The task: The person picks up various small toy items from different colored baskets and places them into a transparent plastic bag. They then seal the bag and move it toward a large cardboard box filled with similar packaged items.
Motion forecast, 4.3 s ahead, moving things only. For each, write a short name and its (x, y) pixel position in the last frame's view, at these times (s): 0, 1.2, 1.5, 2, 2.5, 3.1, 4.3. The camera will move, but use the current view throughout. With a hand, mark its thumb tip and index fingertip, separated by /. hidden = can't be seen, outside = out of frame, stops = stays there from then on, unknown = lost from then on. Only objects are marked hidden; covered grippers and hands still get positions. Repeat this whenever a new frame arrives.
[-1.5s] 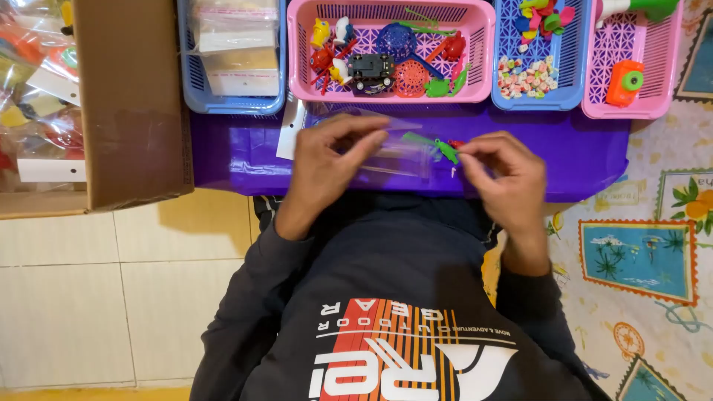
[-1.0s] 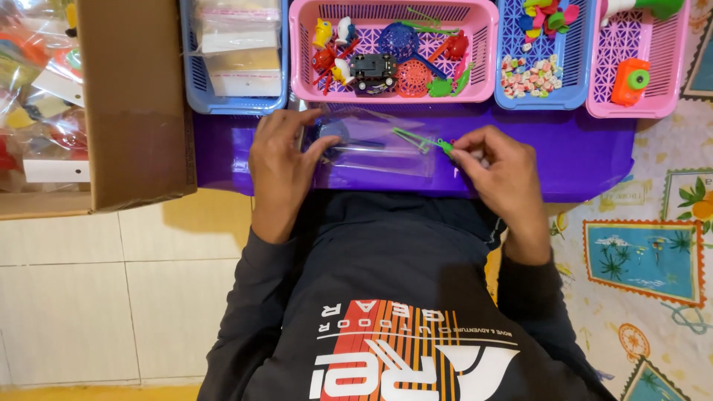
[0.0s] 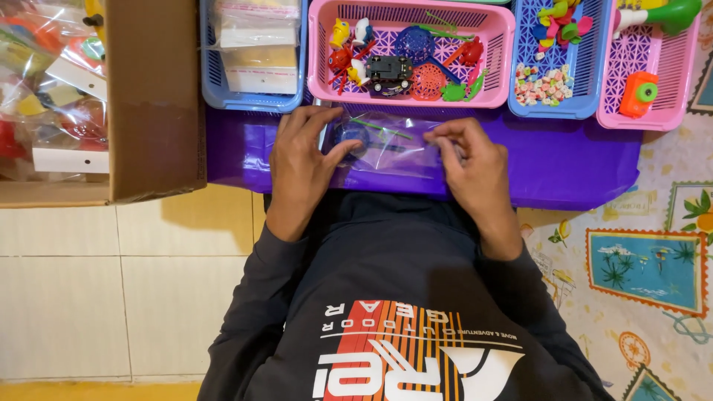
clear plastic bag with white header: (373, 145) (397, 145) (405, 145) (396, 146) (390, 145) (387, 147) (405, 140)
green toy fish: (470, 154) (470, 154) (479, 159) (478, 151) (448, 158) (432, 158) (408, 155)
left hand: (362, 143)/(339, 112) (364, 129)/(354, 107) (384, 134)/(381, 114) (375, 159)/(375, 128) (360, 150)/(368, 130) (358, 147)/(365, 126) (363, 146)/(370, 122)
right hand: (439, 139)/(436, 130) (480, 163)/(488, 138) (466, 164)/(467, 150) (489, 149)/(490, 140) (464, 157)/(467, 145) (448, 161)/(447, 153) (481, 150)/(481, 138)

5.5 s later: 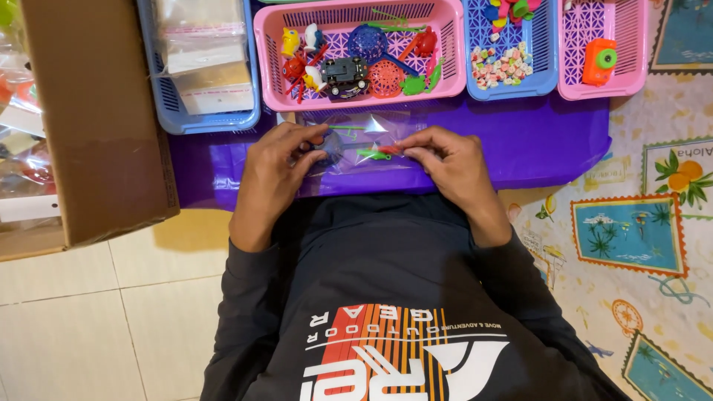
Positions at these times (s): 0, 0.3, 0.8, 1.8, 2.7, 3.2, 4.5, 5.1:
clear plastic bag with white header: (359, 144) (350, 142) (356, 156) (375, 103) (387, 143) (380, 157) (389, 167) (418, 162)
thin green toy fishing rod: (352, 128) (352, 128) (349, 145) hidden hidden hidden hidden hidden
green toy fish: (373, 155) (373, 155) (379, 162) (368, 130) (383, 166) (372, 180) (381, 196) (412, 186)
red toy fish: (390, 149) (377, 151) (384, 148) (347, 140) (365, 180) (354, 192) hidden hidden
left hand: (324, 154)/(328, 127) (324, 153)/(327, 126) (337, 174)/(328, 123) (372, 157)/(361, 107) (364, 135)/(368, 114) (356, 128)/(364, 125) (367, 138)/(373, 130) (411, 185)/(409, 139)
right hand: (405, 148)/(401, 139) (410, 154)/(404, 134) (402, 146)/(391, 116) (388, 125)/(396, 112) (414, 123)/(413, 131) (420, 124)/(412, 138) (430, 134)/(417, 145) (462, 130)/(451, 139)

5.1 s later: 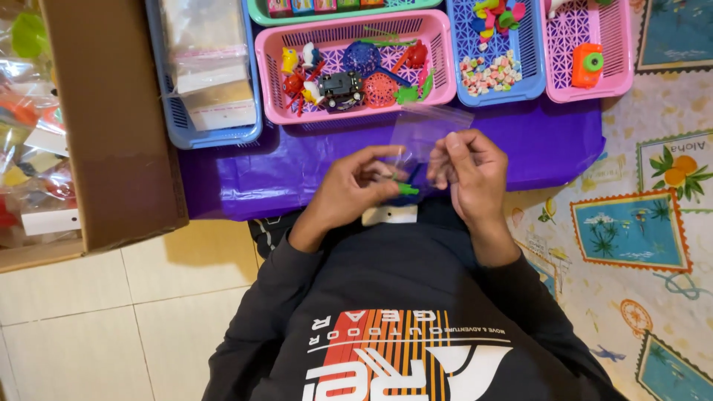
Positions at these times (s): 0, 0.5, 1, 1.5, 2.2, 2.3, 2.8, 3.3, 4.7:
clear plastic bag with white header: (412, 167) (396, 201) (390, 196) (392, 199) (398, 208) (399, 209) (395, 193) (398, 192) (392, 200)
green toy fish: (405, 189) (399, 209) (381, 194) (381, 194) (389, 201) (387, 203) (385, 186) stops
red toy fish: hidden (370, 233) (368, 222) (368, 222) (377, 229) (377, 234) (376, 216) stops
left hand: (405, 189)/(402, 146) (394, 209)/(350, 141) (375, 176)/(393, 165) (378, 190)/(387, 167) (378, 225)/(390, 213) (375, 226)/(389, 219) (357, 178)/(377, 173) (377, 188)/(394, 160) (378, 186)/(388, 163)
right hand: (453, 135)/(443, 145) (429, 157)/(430, 155) (422, 159)/(444, 114) (405, 171)/(406, 169) (429, 169)/(407, 173) (428, 170)/(406, 175) (431, 164)/(408, 168) (432, 164)/(409, 167) (372, 135)/(381, 137)

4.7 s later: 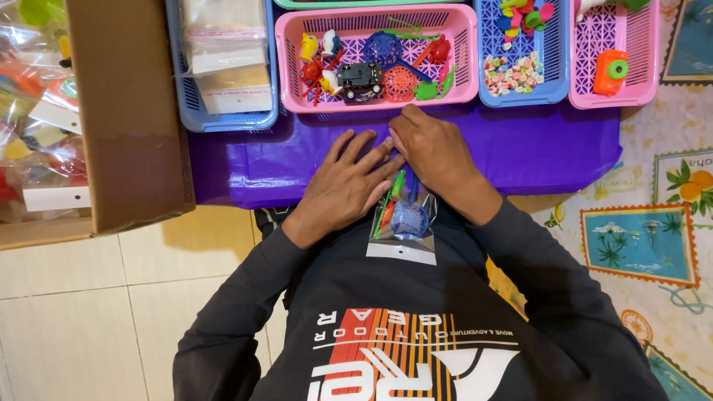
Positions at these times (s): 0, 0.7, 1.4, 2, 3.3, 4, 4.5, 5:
thin clear adhesive backing strip: hidden (412, 128) (398, 132) (442, 131) (509, 24) outside outside outside
right hand: (389, 131)/(398, 134) (423, 119)/(420, 120) (400, 122)/(398, 126) (462, 130)/(461, 128) outside/(526, 14) outside outside outside

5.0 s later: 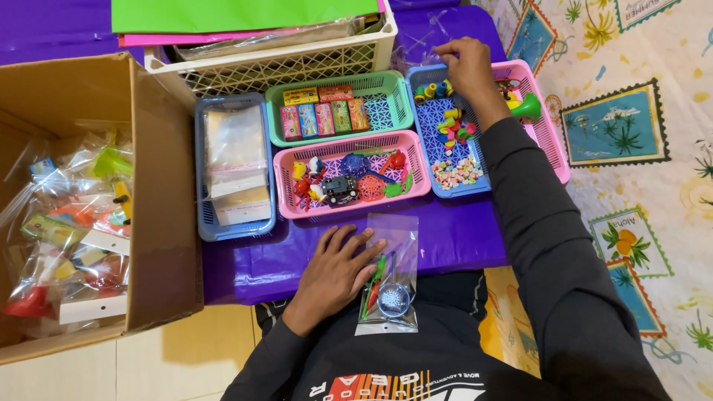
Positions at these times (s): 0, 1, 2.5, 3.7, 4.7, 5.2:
thin clear adhesive backing strip: (426, 56) (449, 42) hidden hidden hidden hidden
left hand: (376, 268)/(384, 242) (375, 269)/(385, 244) (373, 265)/(383, 239) (362, 244)/(361, 224) (363, 233)/(358, 223) (362, 233)/(358, 226)
right hand: (443, 53)/(434, 48) (469, 52)/(457, 35) (435, 135)/(436, 130) (398, 219)/(392, 208) (396, 229)/(392, 211) (395, 226)/(390, 215)

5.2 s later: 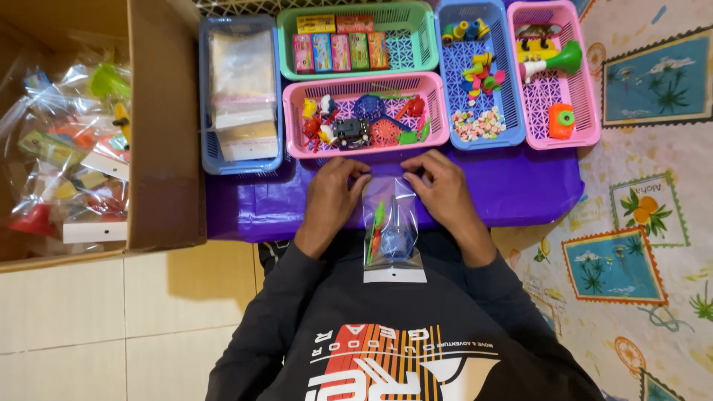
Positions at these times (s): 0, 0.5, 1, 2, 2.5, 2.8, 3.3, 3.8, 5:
clear plastic bag with white header: (392, 228) (392, 227) (390, 227) (390, 226) (389, 226) (390, 227) (389, 226) (389, 224) (365, 224)
left hand: (371, 181)/(367, 173) (363, 179)/(366, 175) (361, 179)/(360, 185) (363, 182)/(361, 182) (360, 186)/(358, 186) (350, 194)/(357, 187) (374, 208)/(392, 172) (364, 204)/(380, 181) (337, 200)/(344, 184)
right hand: (406, 177)/(402, 165) (409, 175)/(399, 171) (412, 179)/(400, 176) (409, 183)/(405, 183) (416, 183)/(403, 180) (424, 184)/(406, 180) (428, 182)/(404, 179) (420, 186)/(392, 182) (387, 185)/(357, 187)

